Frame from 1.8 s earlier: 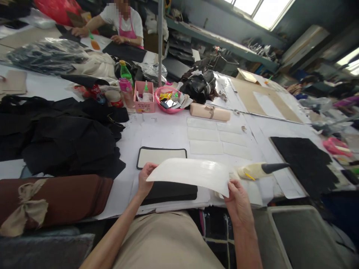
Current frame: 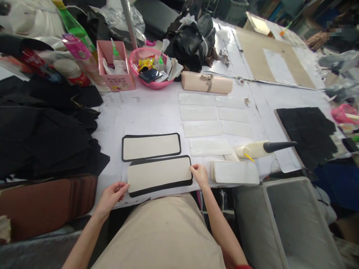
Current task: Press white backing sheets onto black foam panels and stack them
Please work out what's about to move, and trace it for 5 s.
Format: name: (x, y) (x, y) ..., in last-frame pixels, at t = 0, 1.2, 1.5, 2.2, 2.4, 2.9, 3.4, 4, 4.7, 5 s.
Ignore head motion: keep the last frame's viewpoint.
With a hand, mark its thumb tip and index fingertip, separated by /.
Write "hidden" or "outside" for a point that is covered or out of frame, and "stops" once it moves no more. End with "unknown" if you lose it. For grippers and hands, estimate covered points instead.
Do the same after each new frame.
right hand: (192, 168)/(191, 169) (191, 166)/(190, 168) (191, 166)/(190, 168) (191, 166)/(190, 167) (191, 166)/(190, 168) (190, 166)/(190, 167) (190, 166)/(189, 167) (190, 165)/(189, 167) (162, 168)/(161, 160) (153, 175)/(152, 163)

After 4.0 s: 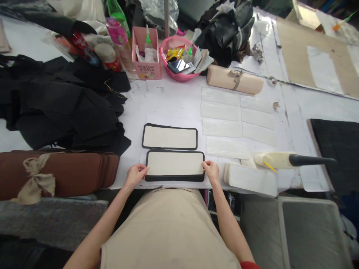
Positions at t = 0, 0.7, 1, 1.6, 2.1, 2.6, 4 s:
white backing sheet: (175, 164) (174, 163) (175, 164) (175, 163) (176, 163) (176, 163) (173, 152)
black foam panel: (175, 165) (175, 165) (175, 165) (175, 165) (175, 165) (175, 165) (173, 153)
left hand: (151, 167)/(147, 170) (150, 167)/(147, 170) (149, 166)/(145, 168) (167, 167)/(167, 153) unknown
right hand: (204, 163)/(203, 165) (178, 161)/(178, 153) (168, 166)/(168, 154) (185, 164)/(189, 152) (189, 163)/(195, 152) (167, 171)/(165, 160) (205, 158)/(206, 155)

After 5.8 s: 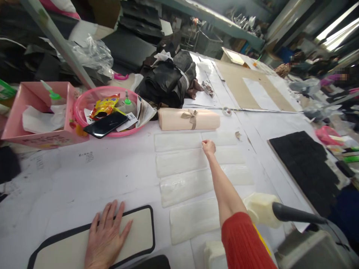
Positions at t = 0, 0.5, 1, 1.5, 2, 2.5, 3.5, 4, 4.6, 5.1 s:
white backing sheet: (178, 140) (179, 141) (176, 163) hidden hidden outside outside outside outside outside
left hand: (128, 221)/(123, 203) (128, 221)/(124, 202) (129, 219)/(125, 201) (131, 218)/(123, 198) outside outside outside outside outside outside

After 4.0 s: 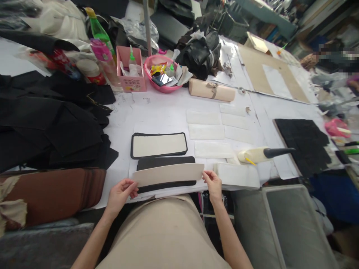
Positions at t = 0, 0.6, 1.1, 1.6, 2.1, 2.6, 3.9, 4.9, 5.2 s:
left hand: (138, 183)/(136, 184) (139, 176)/(135, 179) (140, 176)/(137, 179) stops
right hand: (203, 172)/(204, 173) (196, 167)/(195, 169) stops

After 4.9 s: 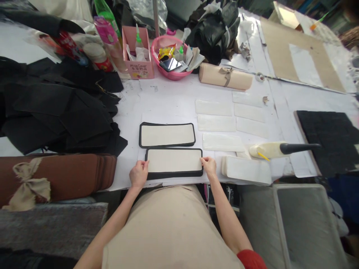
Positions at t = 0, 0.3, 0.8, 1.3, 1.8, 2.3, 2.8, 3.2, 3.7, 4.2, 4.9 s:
white backing sheet: (174, 160) (175, 160) (173, 160) (172, 161) (175, 159) (174, 161) (173, 161) (174, 160) (174, 162) (168, 141) (168, 134)
black foam panel: (174, 161) (174, 161) (174, 161) (174, 161) (174, 161) (174, 161) (174, 161) (174, 162) (174, 164) (169, 141) (168, 134)
left hand: (147, 162)/(146, 165) (147, 162)/(145, 165) (147, 162)/(145, 164) (146, 162)/(144, 165) (167, 161)/(168, 150) (162, 165)/(162, 150) (159, 162)/(155, 149) (151, 164)/(147, 155) (149, 160)/(145, 160) (142, 137)/(138, 138) (147, 128)/(140, 124)
right hand: (201, 159)/(200, 160) (201, 159)/(200, 161) (202, 159)/(201, 161) (186, 157)/(185, 149) (170, 161)/(169, 150) (186, 161)/(191, 149) (193, 159)/(198, 149) (198, 163)/(204, 157) (203, 161)/(202, 158) (196, 139)/(196, 137) (192, 132)/(193, 130)

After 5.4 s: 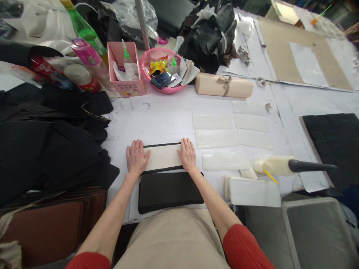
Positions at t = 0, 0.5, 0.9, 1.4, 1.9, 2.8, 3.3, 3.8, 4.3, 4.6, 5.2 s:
white backing sheet: (213, 121) (213, 121) (213, 121) (213, 121) (209, 125) (216, 118) (248, 131) (253, 185) (231, 217) (228, 225) (207, 200)
left hand: (149, 150)/(142, 139) (152, 152)/(143, 140) (165, 147)/(159, 135) (175, 148)/(172, 135) (174, 149)/(172, 136) (175, 148)/(171, 137) (174, 150)/(173, 139) (167, 160)/(167, 144) (162, 161)/(165, 150) (176, 182)/(177, 174) (169, 191)/(167, 185)
right hand: (179, 149)/(182, 139) (178, 150)/(182, 140) (178, 150)/(182, 140) (190, 143)/(192, 135) (234, 122)/(233, 123) (241, 118)/(240, 119) (288, 138)/(288, 139) (299, 211)/(295, 206) (286, 250)/(282, 244) (280, 259)/(278, 253) (265, 235)/(261, 224)

